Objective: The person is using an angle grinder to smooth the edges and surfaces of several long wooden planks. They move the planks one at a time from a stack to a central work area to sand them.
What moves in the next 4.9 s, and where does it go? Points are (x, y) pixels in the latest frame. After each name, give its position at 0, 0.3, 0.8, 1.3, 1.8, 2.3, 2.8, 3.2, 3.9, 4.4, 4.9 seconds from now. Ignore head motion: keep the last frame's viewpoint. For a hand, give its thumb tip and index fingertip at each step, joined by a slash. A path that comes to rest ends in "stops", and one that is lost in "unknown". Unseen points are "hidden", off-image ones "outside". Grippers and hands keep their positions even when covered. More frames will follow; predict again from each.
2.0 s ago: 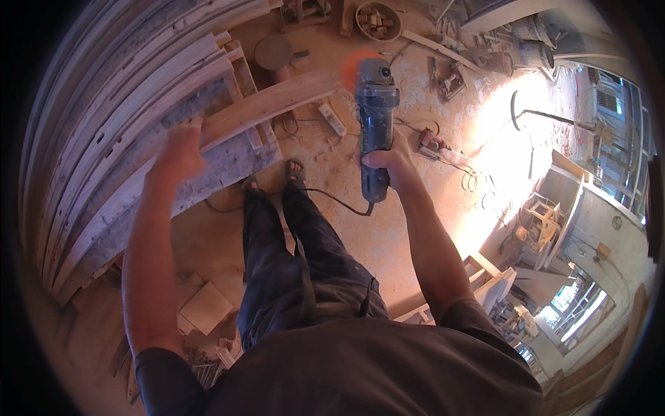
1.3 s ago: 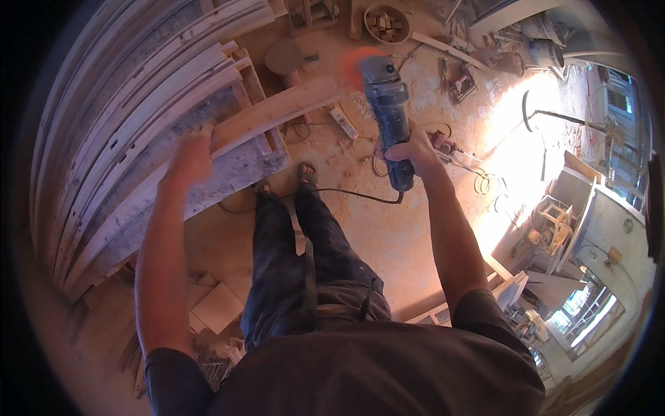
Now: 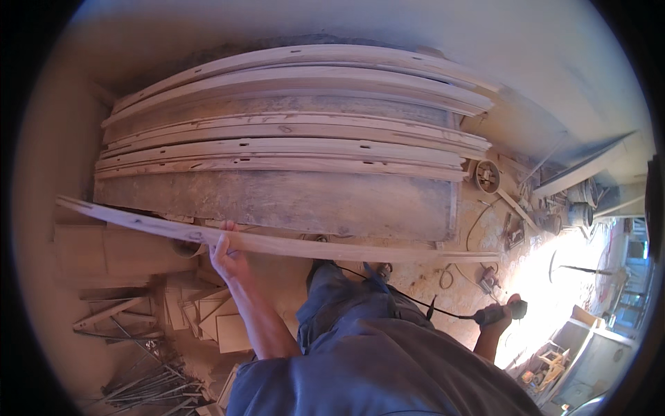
angle grinder with orange disc: (501, 312) (501, 308) (476, 321) (473, 347) (473, 347) (491, 298) (498, 238) (497, 242) (500, 240) (495, 233) (498, 233)
long slotted wooden plank: (247, 242) (221, 315) (281, 382) (342, 219) (267, 196) (336, 196) (367, 198) (371, 200) (373, 198) (352, 199) (356, 196)
left hand: (221, 235)/(217, 224) (161, 316)/(181, 294) (327, 342)/(272, 340) (332, 226)/(337, 203) (241, 201)/(241, 185) (388, 210)/(392, 190) (381, 212)/(386, 196) (379, 213)/(385, 198) (379, 208)/(387, 191) (371, 209)/(378, 198) (380, 209)/(384, 198)
right hand: (504, 307)/(498, 304) (503, 304)/(498, 305) (479, 319)/(475, 317) (475, 344)/(470, 341) (472, 345)/(467, 342) (483, 301)/(478, 297) (493, 250)/(490, 242) (494, 254)/(490, 247) (497, 255)/(493, 244) stops

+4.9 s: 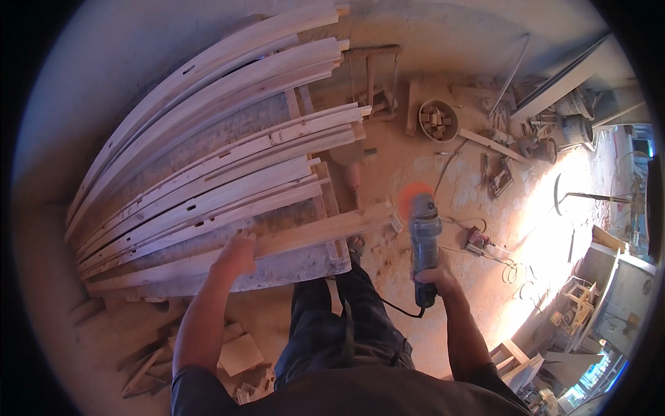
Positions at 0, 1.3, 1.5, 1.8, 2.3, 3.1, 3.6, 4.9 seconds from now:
angle grinder with orange disc: (424, 244) (408, 249) (413, 259) (409, 252) (420, 256) (421, 248) (430, 244) (457, 247)
long slotted wooden plank: (213, 260) (231, 242) (231, 244) (231, 242) (230, 245) (230, 246) (226, 258) (235, 256)
left hand: (247, 259)/(252, 241) (260, 243)/(265, 217) (260, 244)/(266, 217) (260, 242)/(265, 218) (258, 247)/(260, 225) (253, 245)/(261, 229) (270, 258)/(272, 238) (341, 13)/(338, 17)
right hand: (417, 276)/(415, 254) (402, 280)/(401, 256) (402, 286)/(403, 262) (403, 283)/(403, 261) (412, 287)/(411, 261) (415, 279)/(412, 254) (423, 275)/(421, 257) (453, 261)/(449, 247)

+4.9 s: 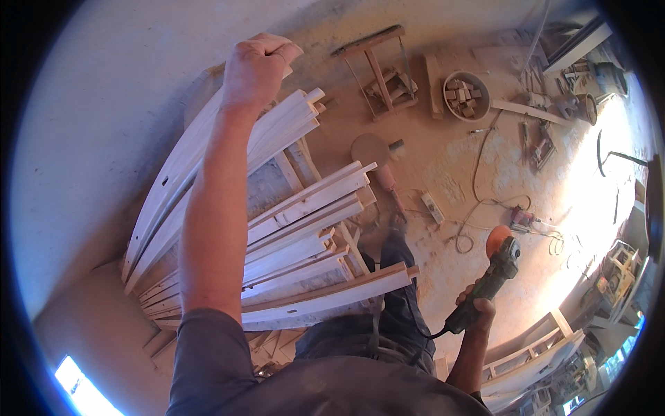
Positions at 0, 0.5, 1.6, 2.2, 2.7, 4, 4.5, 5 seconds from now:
angle grinder with orange disc: (486, 283) (489, 292) (483, 309) (437, 335) (266, 332) (425, 300) (313, 312) (220, 333)
left hand: (293, 46)/(292, 49) (312, 86)/(317, 79) (313, 111)/(313, 90) (313, 295)/(307, 281) (279, 338)/(284, 329) (435, 311)/(429, 301) (324, 327)/(323, 320) (220, 336)/(222, 332)
right hand: (479, 302)/(479, 280) (479, 311)/(480, 288) (477, 325)/(476, 307) (421, 352)/(419, 337) (283, 355)/(280, 338) (420, 327)/(418, 315) (332, 334)/(329, 326) (233, 344)/(232, 334)

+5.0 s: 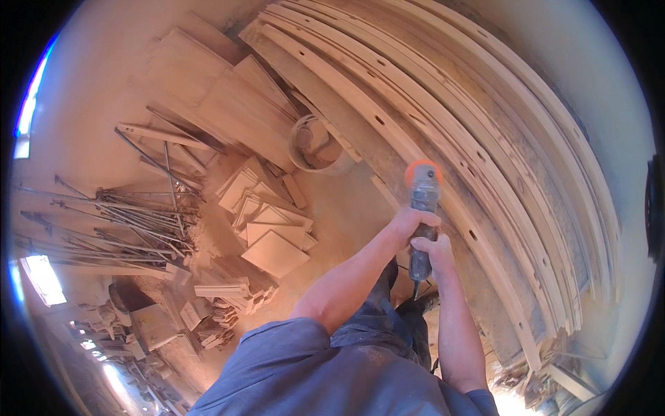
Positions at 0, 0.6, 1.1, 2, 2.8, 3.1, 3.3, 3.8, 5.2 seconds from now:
angle grinder with orange disc: (423, 213) (341, 232) (399, 244) (480, 330) (504, 377) (503, 387) (499, 368) (496, 367) (468, 304)
long slotted wooden plank: (442, 190) (434, 208) (439, 226) (427, 218) stops
left hand: (435, 223)/(435, 222) (352, 239)/(355, 235) (406, 247)/(409, 244) (481, 347)/(482, 341) (500, 392)/(502, 387) (499, 397)/(501, 393) (499, 384)/(498, 381) (496, 382)/(497, 377) (471, 319)/(470, 312)
right hand: (417, 243)/(421, 231) (461, 258)/(475, 248) (431, 255)/(446, 243) (467, 356)/(466, 346) (489, 394)/(489, 384) (491, 401)/(489, 391) (484, 385)/(483, 375) (482, 383)/(479, 375) (453, 329)/(453, 322)

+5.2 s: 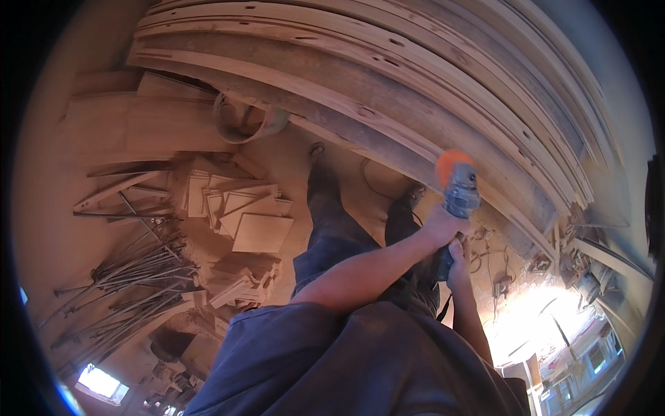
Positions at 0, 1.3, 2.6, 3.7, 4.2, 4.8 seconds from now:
angle grinder with orange disc: (457, 208) (298, 142) (264, 88) (196, 66) (281, 101) (452, 204)
long slotted wooden plank: (379, 122) (385, 128) (374, 106) stops
left hand: (466, 225)/(462, 217) (316, 148)/(317, 148) (273, 85)/(277, 89) (201, 55)/(206, 62) (292, 100)/(294, 109) (465, 217)/(457, 213)
right hand: (452, 241)/(450, 232) (375, 155)/(396, 125) (260, 104)/(272, 101) (190, 79)/(204, 79) (273, 128)/(295, 127) (441, 223)/(432, 220)

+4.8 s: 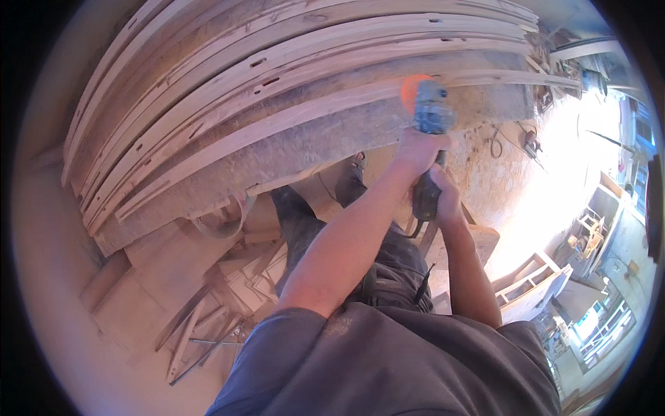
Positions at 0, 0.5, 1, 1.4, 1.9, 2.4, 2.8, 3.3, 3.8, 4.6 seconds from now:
angle grinder with orange disc: (429, 140) (284, 168) (139, 226) (150, 218) (329, 146) (512, 122) (526, 161) (520, 183) (488, 164) (164, 223)
long slotted wooden plank: (306, 111) (306, 111) (306, 111) (306, 111) (306, 111) (387, 88) (354, 98) (345, 100) (322, 102) (168, 194)
left hand: (449, 141)/(440, 143) (299, 165)/(300, 166) (132, 217)/(138, 215) (147, 213)/(153, 208) (343, 143)/(348, 149) (438, 108)/(427, 78) (358, 103)/(359, 71) (340, 113)/(337, 87) (251, 154)/(235, 135) (167, 219)/(173, 218)
right hand: (433, 167)/(424, 168) (296, 199)/(298, 189) (139, 238)/(148, 215) (160, 234)/(172, 214) (339, 181)/(344, 154) (513, 131)/(501, 136) (515, 173)/(508, 174) (510, 199)/(503, 193) (476, 198)/(470, 192) (182, 252)/(183, 234)

